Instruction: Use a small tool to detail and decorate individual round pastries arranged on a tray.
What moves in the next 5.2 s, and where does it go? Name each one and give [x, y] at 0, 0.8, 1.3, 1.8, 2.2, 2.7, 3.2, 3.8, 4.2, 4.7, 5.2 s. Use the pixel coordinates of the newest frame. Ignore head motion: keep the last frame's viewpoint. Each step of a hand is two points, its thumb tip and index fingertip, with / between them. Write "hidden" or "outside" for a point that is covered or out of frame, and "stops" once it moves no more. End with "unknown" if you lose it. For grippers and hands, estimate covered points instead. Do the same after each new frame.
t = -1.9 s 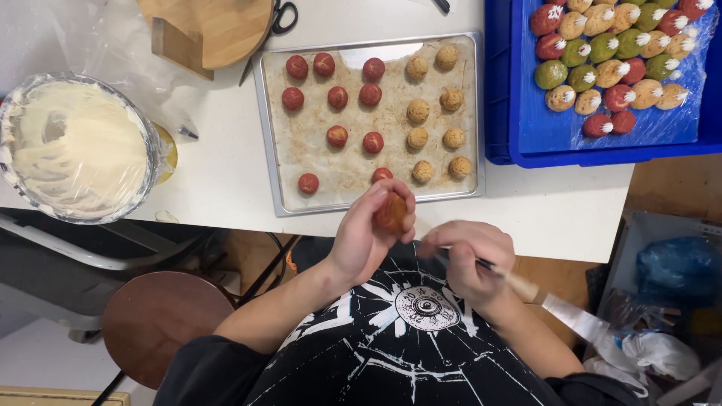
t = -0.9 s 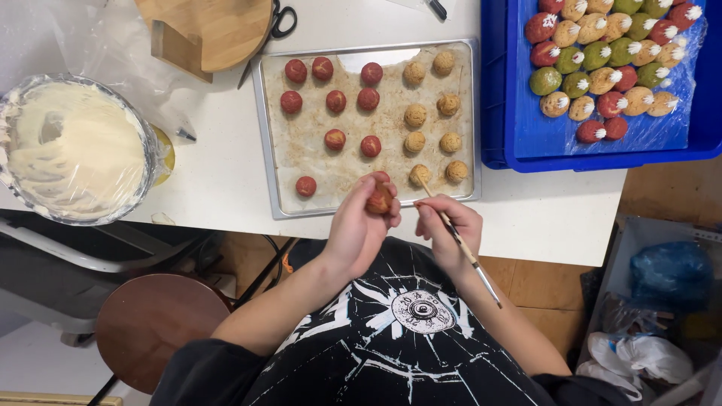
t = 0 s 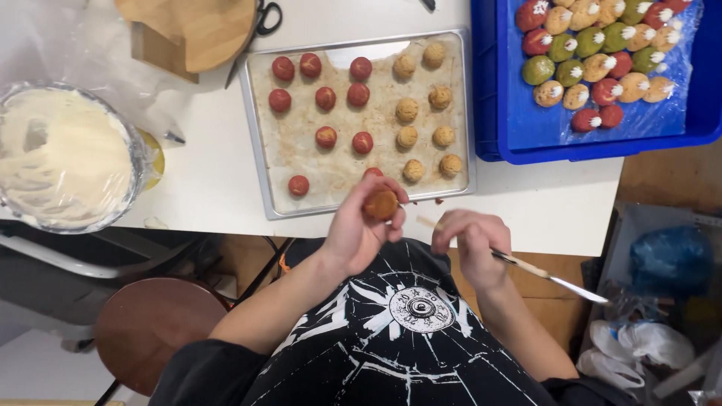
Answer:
thin wooden-handled paintbrush: [514, 262] [487, 259] [476, 257] [469, 253] [468, 251] [466, 254] [476, 251] [481, 266] [492, 262] [467, 273] [477, 273]
red round puff pastry: [380, 204] [388, 211] [384, 203] [394, 207] [390, 206] [384, 211] [380, 208] [379, 209] [375, 209] [387, 213] [389, 217]
left hand: [370, 178]/[390, 192] [372, 179]/[395, 196] [370, 178]/[390, 189] [386, 187]/[400, 193] [381, 185]/[394, 194] [374, 187]/[389, 196] [366, 188]/[382, 194] [369, 185]/[383, 195] [364, 179]/[379, 192] [378, 186]/[394, 197] [381, 190]/[394, 199]
right hand: [474, 219]/[442, 231] [421, 206]/[412, 225] [427, 209]/[414, 225] [410, 203]/[406, 219] [411, 206]/[409, 223] [399, 213]/[400, 222] [396, 214]/[395, 223] [393, 236]/[398, 245] [431, 215]/[423, 231] [401, 220]/[401, 228] [406, 216]/[406, 227]

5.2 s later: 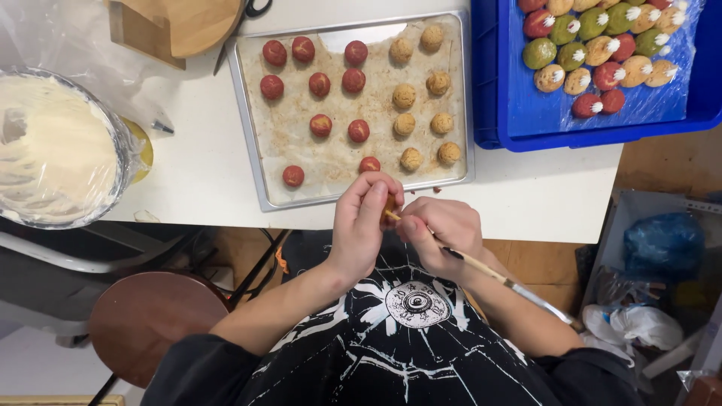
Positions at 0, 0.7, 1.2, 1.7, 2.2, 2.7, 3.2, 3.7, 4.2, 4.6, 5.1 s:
thin wooden-handled paintbrush: [481, 267] [487, 263] [484, 265] [493, 255] [483, 251] [474, 273] [466, 257] [476, 247] [515, 260] [466, 308] [475, 273]
red round puff pastry: [388, 210] [386, 202] [387, 204] [387, 205] [382, 203] [378, 212] [374, 206] [380, 209] [364, 201] [364, 200] [344, 180]
left hand: [379, 182]/[393, 190] [377, 179]/[392, 188] [376, 183]/[390, 190] [377, 183]/[392, 191] [370, 179]/[387, 188] [366, 181]/[385, 194] [361, 182]/[380, 190] [370, 183]/[386, 196] [358, 173]/[370, 184] [357, 170]/[371, 183] [331, 163]/[349, 160]
right hand: [406, 209]/[407, 220] [412, 206]/[409, 220] [407, 210]/[407, 224] [406, 204]/[401, 220] [410, 205]/[401, 221] [399, 213]/[397, 226] [391, 210]/[391, 222] [395, 210]/[395, 221] [430, 225]/[430, 241] [393, 266]/[404, 276] [412, 238]/[413, 254]

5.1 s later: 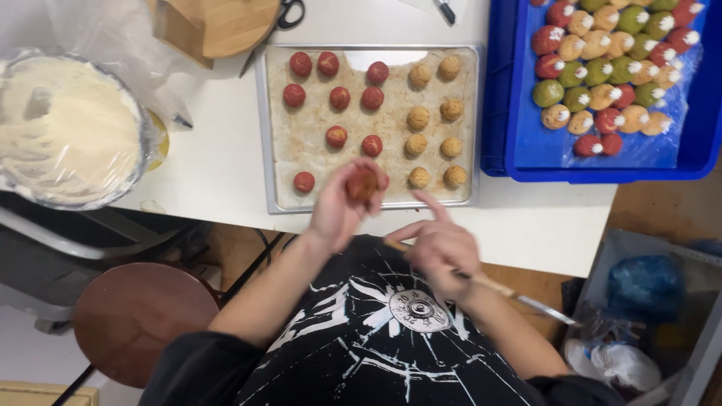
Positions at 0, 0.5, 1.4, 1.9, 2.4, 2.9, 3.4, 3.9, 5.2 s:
thin wooden-handled paintbrush: [483, 282] [509, 255] [496, 227] [488, 225] [477, 223] [490, 223] [489, 223] [487, 224] [484, 216]
red round puff pastry: [361, 185] [337, 171] [305, 151] [305, 151] [305, 151] [304, 148] [299, 160] stops
red puff pastry with yellow cracks: [336, 136] [336, 136] [371, 190] [338, 183] [338, 183] [338, 183] hidden hidden [342, 187]
left hand: [351, 167]/[368, 167] [322, 162]/[318, 131] [381, 194]/[376, 179] [321, 196]/[312, 176] [295, 163]/[292, 151] [302, 143]/[299, 139] [364, 184]/[366, 169] [376, 156]/[386, 160] [347, 198]/[347, 175]
right hand: [425, 244]/[423, 260] [470, 214]/[454, 221] [465, 214]/[462, 222] [461, 216]/[457, 228] [451, 215]/[448, 228] [466, 215]/[461, 228] [468, 214]/[463, 226] [466, 214]/[461, 226] [473, 211]/[465, 231]

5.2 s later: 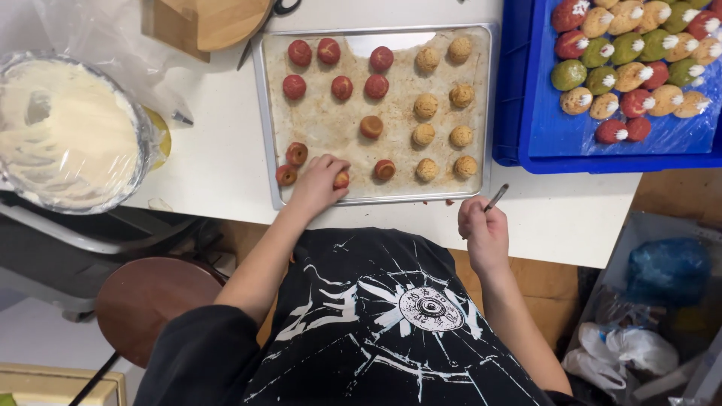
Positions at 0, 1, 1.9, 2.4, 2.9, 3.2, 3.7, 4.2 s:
thin wooden-handled paintbrush: [489, 206] [583, 286] [641, 277] [622, 256] [617, 262] [607, 259] [607, 253] [619, 250]
red puff pastry with yellow cracks: [341, 179] [441, 258] [513, 251] [506, 238] [495, 246] [490, 244] [490, 247] [496, 249]
left hand: [346, 189]/[346, 166] [438, 226]/[454, 235] [509, 222]/[516, 234] [506, 216]/[510, 224] [496, 221]/[502, 230] [492, 222]/[498, 229] [492, 224]/[498, 232] [495, 224]/[502, 234]
right hand: [477, 202]/[469, 223] [497, 261]/[475, 256] [558, 248]/[532, 250] [541, 234]/[523, 241] [530, 243]/[516, 250] [526, 238]/[511, 246] [526, 240]/[511, 251] [533, 237]/[516, 250]

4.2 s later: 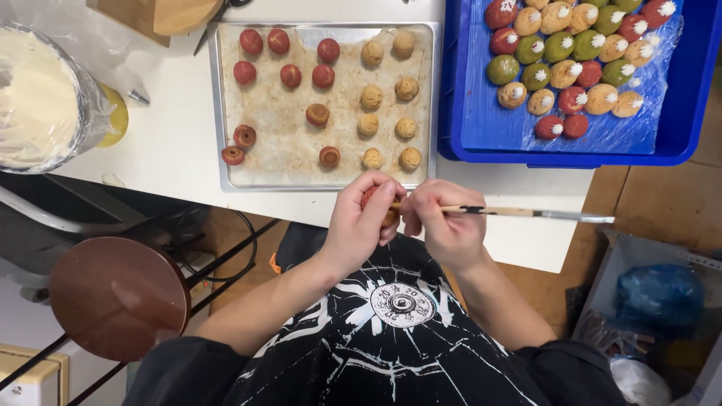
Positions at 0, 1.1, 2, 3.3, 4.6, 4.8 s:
thin wooden-handled paintbrush: [502, 211] [515, 206] [472, 215] [496, 186] [498, 240] [494, 242]
red puff pastry with yellow cracks: [384, 208] [364, 206] [367, 204] [252, 159] stops
red round puff pastry: [329, 157] [329, 157] [329, 157] [329, 157] [382, 224] [383, 227]
left hand: [389, 185]/[399, 198] [369, 175]/[384, 191] [371, 181]/[384, 192] [266, 165]/[246, 153] [400, 231]/[396, 210] [402, 234]/[397, 215]
right hand: [418, 195]/[408, 212] [442, 191]/[428, 209] [394, 197]/[391, 211] [446, 179]/[438, 195] [421, 220]/[412, 226] [417, 223]/[412, 227]

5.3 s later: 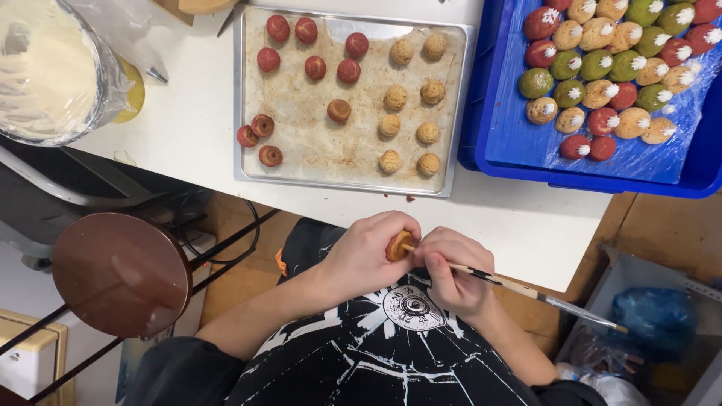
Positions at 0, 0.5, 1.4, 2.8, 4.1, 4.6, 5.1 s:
thin wooden-handled paintbrush: [510, 285] [505, 289] [497, 292] [495, 267] [485, 265] [481, 255] [495, 254]
red round puff pastry: [399, 246] [397, 244] [396, 243] [389, 237] [381, 239] [383, 237] [383, 232]
left hand: [419, 256]/[412, 236] [417, 251]/[410, 234] [414, 246]/[408, 229] [416, 242]/[405, 223] [411, 244]/[397, 223] stops
right hand: [428, 248]/[419, 250] [424, 246]/[417, 250] [424, 247]/[415, 247] [419, 232]/[410, 236] [408, 235]/[402, 239] [406, 233]/[402, 238] [432, 237]/[419, 243]

